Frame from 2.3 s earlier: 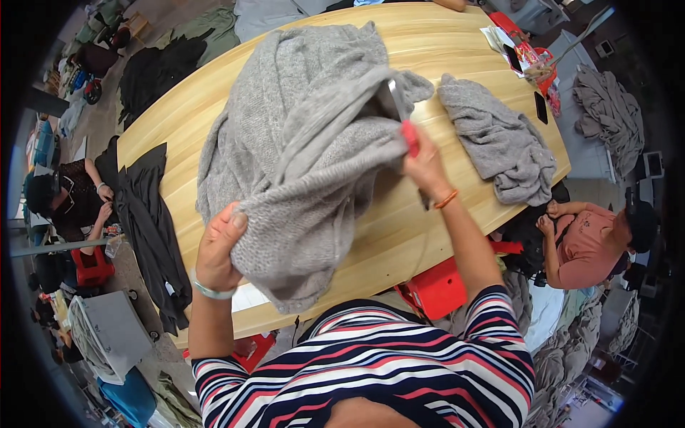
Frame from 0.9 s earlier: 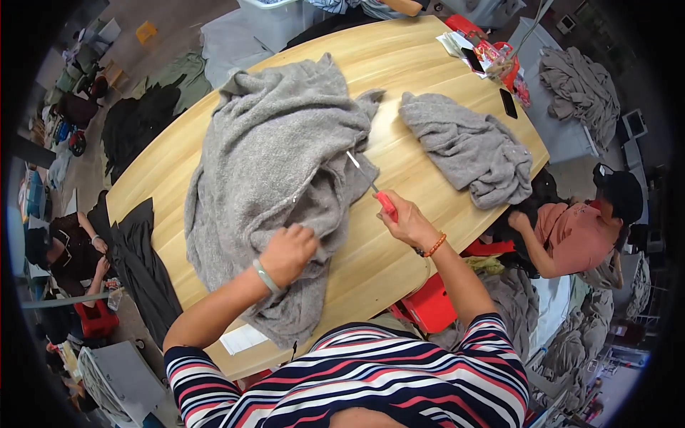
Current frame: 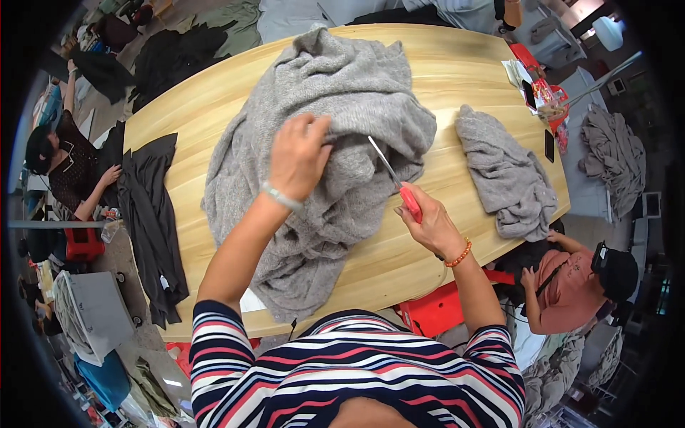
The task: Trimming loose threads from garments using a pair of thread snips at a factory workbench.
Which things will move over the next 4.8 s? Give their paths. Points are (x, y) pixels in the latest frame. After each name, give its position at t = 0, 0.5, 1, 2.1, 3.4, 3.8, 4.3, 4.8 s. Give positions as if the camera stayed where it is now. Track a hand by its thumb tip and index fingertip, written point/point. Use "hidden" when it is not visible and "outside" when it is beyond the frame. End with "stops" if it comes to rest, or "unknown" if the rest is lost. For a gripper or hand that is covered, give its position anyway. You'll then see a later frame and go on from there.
red-handled air blow gun: (408, 199) (398, 215) (372, 230) (384, 254) (517, 194) (429, 190) (378, 185) (380, 191)
gray knit cardigan: (337, 123) (368, 116) (368, 121) (321, 156) (506, 181) (513, 178) stops
left hand: (323, 146)/(322, 117) (338, 139)/(339, 138) (322, 150)/(326, 147) (280, 197)/(274, 187) (321, 203)/(301, 180) (359, 172)/(356, 144) (335, 170)/(328, 143) (339, 223)/(341, 198)
right hand: (402, 209)/(403, 184) (396, 230)/(393, 204) (377, 244)/(371, 219) (383, 267)/(379, 242) (505, 190)/(502, 195) (425, 202)/(426, 176) (384, 197)/(377, 176) (384, 212)/(379, 190)

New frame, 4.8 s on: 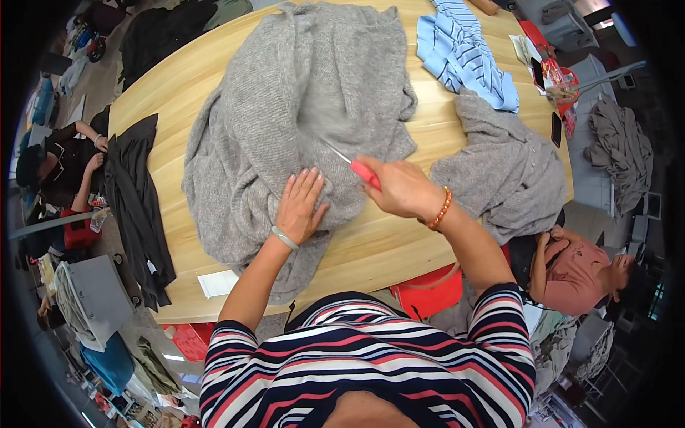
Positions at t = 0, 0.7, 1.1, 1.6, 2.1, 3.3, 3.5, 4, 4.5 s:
red-handled air blow gun: (363, 172) (423, 192) (426, 203) (423, 194) (406, 190) (342, 78) (382, 119) (404, 176) (397, 183)
gray knit cardigan: (310, 107) (310, 107) (319, 85) (273, 68) (286, 68) (317, 65) (299, 79) (306, 82) (310, 82)
left hand: (321, 204)/(323, 177) (208, 205)/(188, 193) (333, 158)/(343, 142) (204, 125)/(219, 115) (258, 153)/(249, 121) (283, 198)/(286, 170) (294, 200)/(291, 183) (317, 151)/(309, 144) (297, 158)/(294, 141)
right hand: (366, 196)/(362, 171) (417, 203)/(421, 183) (417, 213)/(422, 192) (421, 207)/(424, 185) (401, 202)/(404, 178) (367, 82)/(354, 68) (386, 129)/(379, 112) (399, 189)/(399, 162) (396, 196)/(393, 167)

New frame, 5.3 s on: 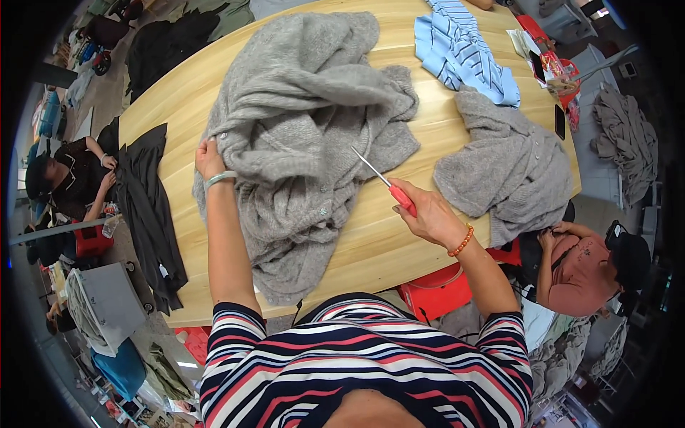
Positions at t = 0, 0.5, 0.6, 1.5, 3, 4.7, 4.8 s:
red-handled air blow gun: (399, 195) (379, 197) (369, 197) (358, 225) hidden (379, 197) (376, 194)
gray knit cardigan: (305, 96) (308, 90) (307, 89) (315, 95) (357, 134) (496, 181) (496, 181)
left hand: (215, 135)/(217, 133) (286, 144)/(287, 141) (288, 142)/(290, 139) (275, 169)/(278, 169) (296, 178)/(288, 153) (327, 209)/(321, 182) (328, 208)/(322, 182)
right hand: (400, 207)/(394, 179) (381, 210)/(373, 180) (373, 211)/(364, 183) (365, 237)/(353, 212) (358, 227)/(366, 226) (379, 221)/(374, 200) (376, 211)/(372, 189)

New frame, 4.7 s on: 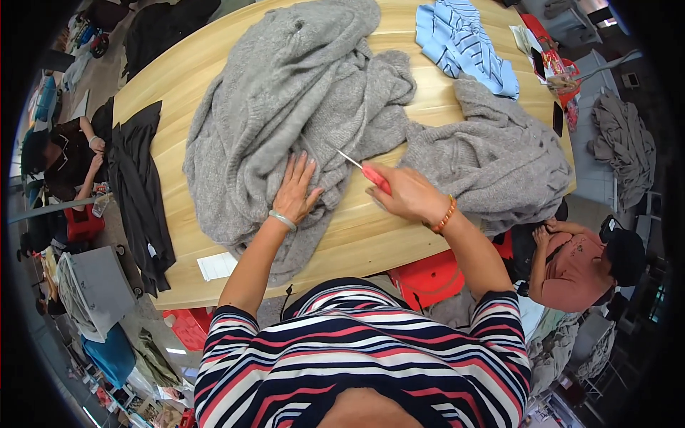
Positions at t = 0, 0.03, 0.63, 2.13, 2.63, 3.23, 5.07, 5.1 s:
red-handled air blow gun: (372, 175) (369, 172) (384, 185) (369, 210) (449, 189) (509, 172) (385, 116) (387, 121)
gray knit cardigan: (294, 96) (294, 96) (299, 85) (276, 96) (407, 153) (529, 192) (520, 182) (520, 182)
gray knit cardigan: hidden hidden hidden hidden (248, 131) (307, 102) (296, 134) (294, 137)
left hand: (318, 188)/(313, 160) (319, 187)/(314, 160) (268, 88)/(255, 80) (245, 178)/(241, 179) (397, 347)/(397, 337) (326, 189)/(331, 162) (231, 187)/(243, 171) (238, 187)/(248, 170)
right hand: (371, 199)/(367, 179) (369, 190)/(365, 168) (382, 200)/(376, 170) (368, 223)/(362, 198) (443, 225)/(443, 207) (499, 168)/(499, 173) (376, 127)/(378, 113) (380, 133)/(382, 119)

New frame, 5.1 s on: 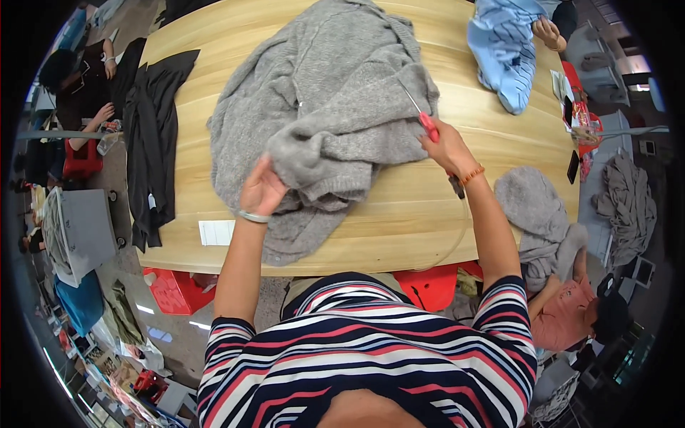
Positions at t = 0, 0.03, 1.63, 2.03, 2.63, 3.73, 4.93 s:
red-handled air blow gun: (427, 124) (428, 129) (416, 193) (439, 74) (410, 154) (352, 190) (364, 226)
gray knit cardigan: (337, 118) (335, 120) (348, 95) (336, 80) (321, 78) (322, 89) (328, 94)
left hand: (261, 154)/(276, 141) (268, 155)/(281, 141) (344, 196)/(357, 179) (237, 135)/(244, 114) (333, 177)/(319, 124) (286, 141)/(297, 122) (319, 178)/(326, 166)
right hand: (417, 132)/(421, 119) (420, 139)/(424, 126) (415, 201)/(419, 192) (431, 85)/(438, 69) (406, 164)/(411, 144) (358, 200)/(352, 178) (366, 237)/(369, 225)

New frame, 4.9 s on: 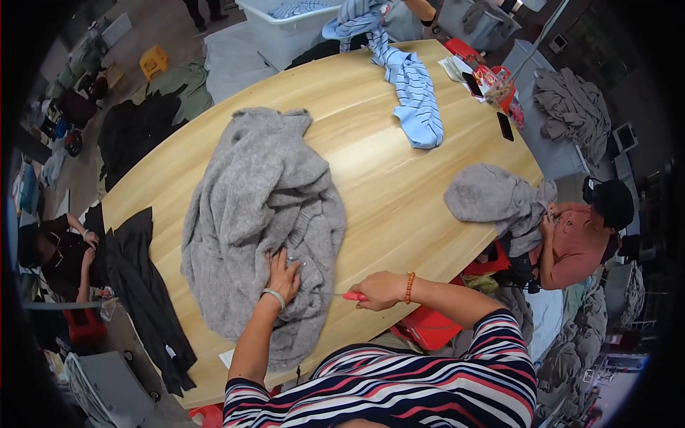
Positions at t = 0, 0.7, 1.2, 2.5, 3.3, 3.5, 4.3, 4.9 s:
red-handled air blow gun: (352, 296) (363, 290) (358, 303) hidden (362, 258) (356, 267) (352, 271) (354, 277)
gray knit cardigan: (273, 198) (273, 198) (273, 198) (484, 200) (479, 192) stops
left hand: (298, 275)/(298, 262) (314, 292)/(307, 271) (270, 276)/(262, 267) (436, 277)/(444, 264) (291, 298)/(286, 293) (293, 305)/(277, 290) (276, 284)/(277, 281) (280, 286)/(281, 284)
right hand: (358, 304)/(356, 293) (368, 300)/(365, 288) (364, 310)/(356, 297) (500, 202)/(505, 185) (367, 271)/(354, 253) (358, 278)/(347, 262) (354, 282)/(346, 268) (356, 289)/(345, 272)

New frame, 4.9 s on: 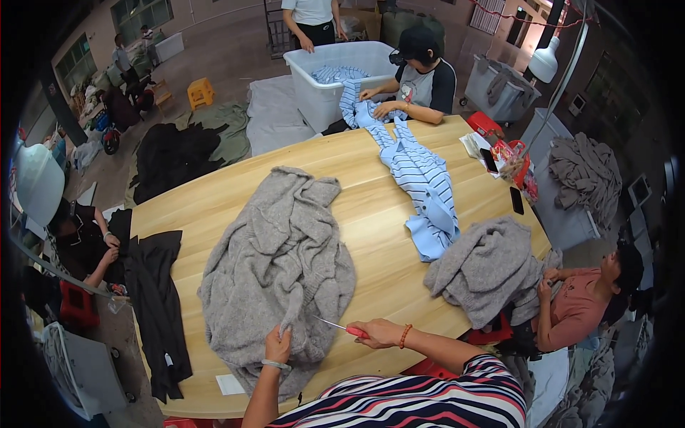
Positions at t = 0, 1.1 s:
left hand: (289, 329)/(290, 328) (291, 328)/(276, 322)

